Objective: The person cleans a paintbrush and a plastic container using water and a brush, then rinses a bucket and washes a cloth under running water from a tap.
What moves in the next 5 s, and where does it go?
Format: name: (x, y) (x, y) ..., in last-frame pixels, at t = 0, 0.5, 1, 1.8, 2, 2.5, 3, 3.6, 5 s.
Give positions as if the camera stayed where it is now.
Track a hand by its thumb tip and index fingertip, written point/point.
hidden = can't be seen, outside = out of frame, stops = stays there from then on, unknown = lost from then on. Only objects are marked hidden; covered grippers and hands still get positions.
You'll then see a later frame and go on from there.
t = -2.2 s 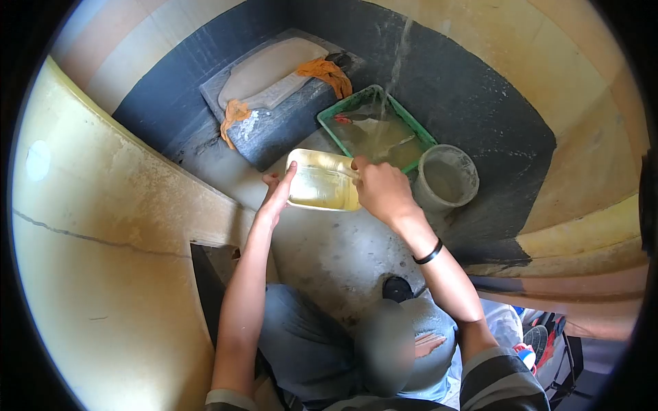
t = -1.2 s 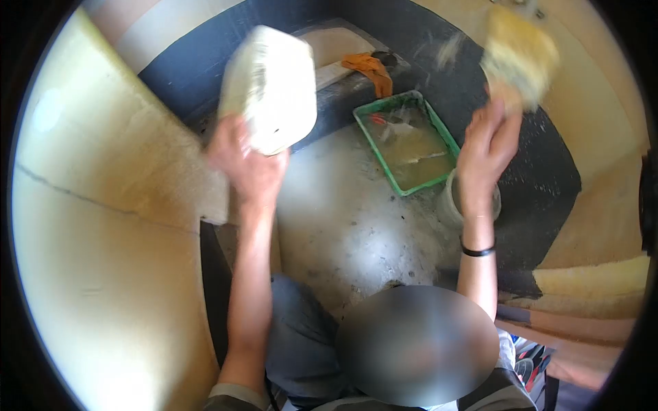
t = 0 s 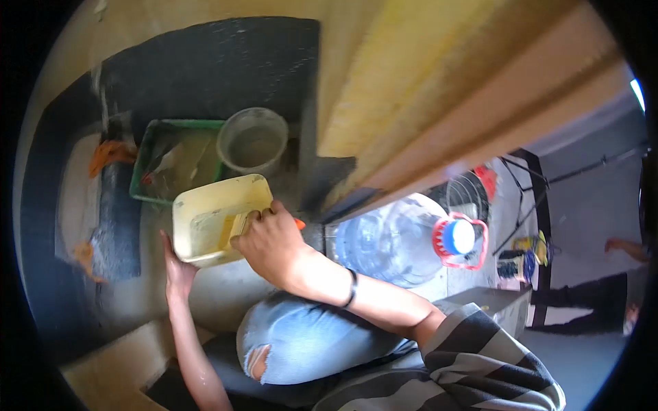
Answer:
pale yellow plastic container: (219, 218) (525, 221) (453, 283) (364, 359) hidden hidden hidden hidden hidden
wide paintbrush with yellow bristles: (241, 231) (523, 256) hidden hidden hidden hidden hidden hidden hidden
translucent white plastic bucket: (253, 143) (253, 143) (253, 143) (253, 143) (253, 143) (198, 151) (155, 153) (163, 156) (168, 162)
left hand: (161, 235)/(191, 225) (217, 229)/(211, 232) (210, 232)/(194, 230) (182, 258)/(170, 258) (175, 262)/(163, 261) (145, 213)/(143, 218) (147, 192)/(137, 185) (150, 193)/(132, 192) (156, 169)/(163, 171)
right hand: (258, 244)/(255, 242) (547, 288)/(540, 266) (455, 291)/(459, 289) (293, 279)/(292, 255) (232, 182)/(234, 160) (189, 178)/(188, 173) (156, 186)/(152, 182) (165, 171)/(158, 155) (156, 185)/(151, 184)

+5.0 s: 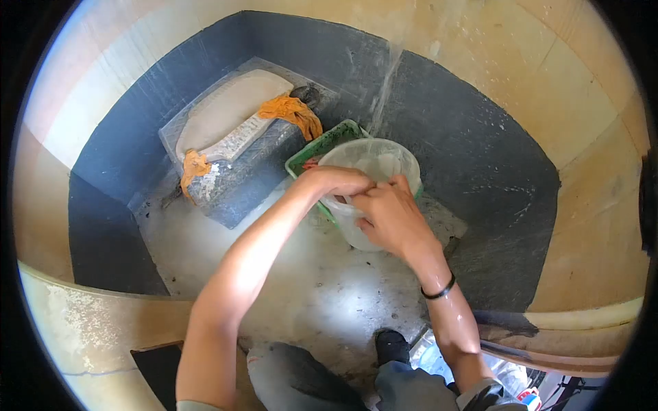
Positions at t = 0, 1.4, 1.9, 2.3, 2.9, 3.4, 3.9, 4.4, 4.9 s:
translucent white plastic bucket: (369, 187) (339, 172) (355, 181) (360, 192) (338, 209) (228, 182) (249, 258) (239, 272) (237, 277)
orange cloth: (293, 113) (293, 113) (293, 113) (293, 113) (293, 113) (293, 113) (293, 113) (280, 108) (276, 109)
left hand: (362, 190)/(362, 193) (318, 192)/(306, 185) (334, 212)/(307, 205) (336, 218)/(346, 214) (308, 248)/(334, 249) (240, 227)/(251, 218) (220, 259)/(213, 242) (212, 279)/(202, 267) (206, 257)/(184, 244)
right hand: (364, 213)/(359, 208) (326, 232)/(321, 214) (346, 201)/(351, 189) (379, 244)/(380, 216) (303, 259)/(295, 243) (241, 244)/(200, 225) (318, 164)/(318, 166) (294, 129)/(292, 116) (290, 116)/(288, 101)

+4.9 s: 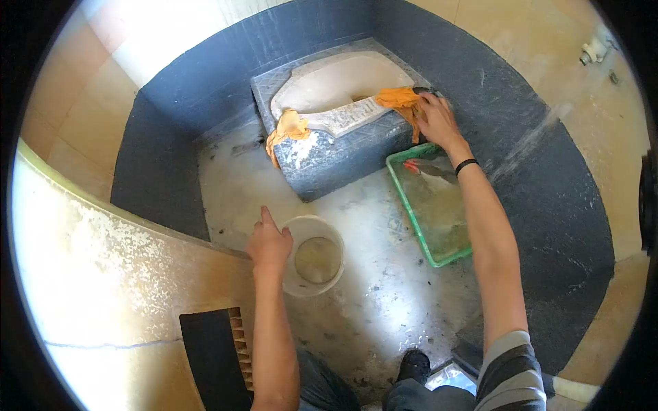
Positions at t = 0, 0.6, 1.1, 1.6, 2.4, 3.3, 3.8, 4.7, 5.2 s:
orange cloth: (401, 102) (466, 77) (478, 154) (428, 182) (376, 212) (370, 217) (468, 210) (469, 221) (473, 204)
dark round scrubber: (424, 94) (424, 94) (424, 94) (429, 121) (435, 164) (421, 108) stops
left hand: (284, 231)/(262, 208) (354, 214)/(328, 189) (422, 200)/(414, 187) (341, 180)/(361, 174) (331, 184)/(343, 178) (369, 195)/(377, 191) (497, 164)/(491, 143) (439, 150)/(422, 123) (489, 180)/(485, 181)
right hand: (419, 116)/(420, 100) (502, 29)/(497, 9) (534, 146)/(520, 128) (490, 163)/(480, 154) (437, 176)/(438, 171) (444, 146)/(439, 146) (500, 176)/(490, 172) (487, 188)/(481, 190) (493, 170)/(490, 168)

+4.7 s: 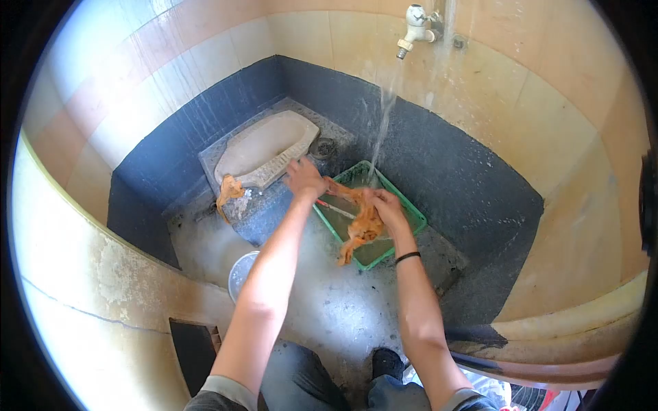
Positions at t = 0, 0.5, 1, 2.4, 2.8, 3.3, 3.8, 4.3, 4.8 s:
orange cloth: (362, 221) (360, 207) (357, 198) (347, 190) (375, 195) (386, 193) (365, 203) (368, 186) (358, 137)
left hand: (323, 177)/(307, 162) (362, 185)/(367, 187) (320, 178)/(327, 179) (323, 167)/(330, 166) (370, 185)/(377, 191) (374, 170)/(377, 168) (353, 182)/(342, 168) (353, 190)/(366, 197) (352, 150)/(363, 147)
right hand: (366, 191)/(367, 195) (371, 176)/(372, 175) (405, 180)/(399, 183) (369, 162)/(368, 153) (395, 154)/(400, 148) (431, 176)/(435, 176) (384, 190)/(385, 192) (373, 154)/(368, 162) (351, 113)/(357, 113)

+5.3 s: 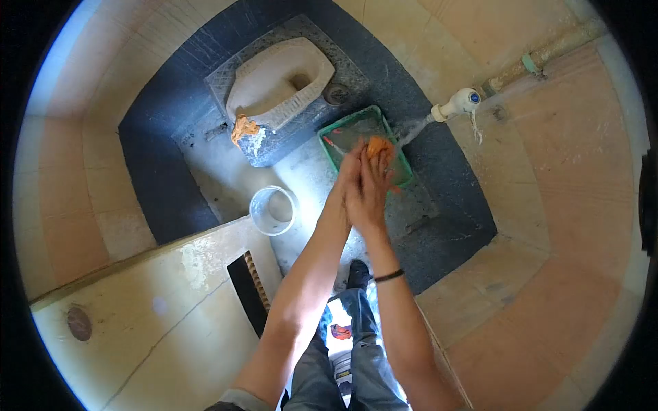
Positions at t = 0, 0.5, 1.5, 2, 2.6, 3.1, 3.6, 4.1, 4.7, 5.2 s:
orange cloth: (378, 152) (379, 133) (394, 131) (386, 131) (392, 130) (380, 155) hidden hidden (392, 148) (350, 192)
left hand: (365, 139)/(388, 143) (377, 127)/(399, 128) (380, 145)/(386, 143) (376, 120)/(389, 125) (374, 134)/(402, 144) (377, 132)/(391, 130) (381, 136)/(409, 136) (370, 131)/(391, 137) (377, 133)/(396, 135) (367, 136)/(371, 144)
right hand: (353, 165)/(373, 146) (392, 126)/(387, 119) (410, 119)/(406, 113) (385, 140)/(387, 131) (397, 124)/(391, 117) (374, 149)/(378, 148) (397, 119)/(399, 120) (375, 152)/(376, 151) (388, 139)/(398, 141) (328, 196)/(341, 201)

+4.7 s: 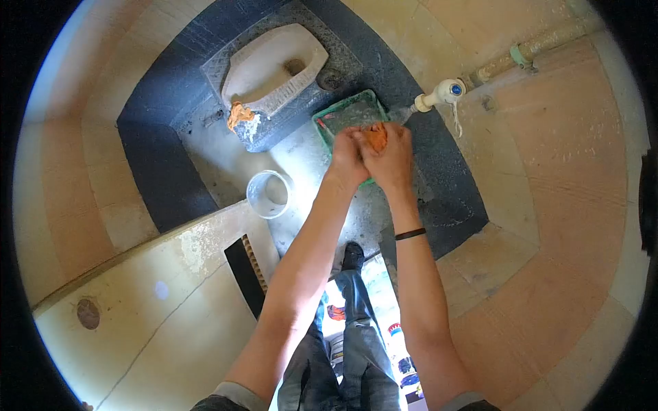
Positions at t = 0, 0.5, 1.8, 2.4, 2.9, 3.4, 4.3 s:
orange cloth: (376, 138) (334, 181) (388, 140) (393, 126) (376, 146) (379, 128) (379, 132)
left hand: (362, 122)/(381, 125) (354, 124)/(358, 132) (387, 113)/(391, 112) (384, 119)/(382, 122) (390, 131)/(389, 134) (379, 117)/(382, 110) (372, 126)/(384, 142)
right hand: (370, 129)/(382, 130) (308, 187)/(320, 192) (393, 116)/(387, 125) (411, 117)/(404, 115) (392, 123)/(392, 125) (409, 119)/(404, 119) (382, 113)/(382, 126)

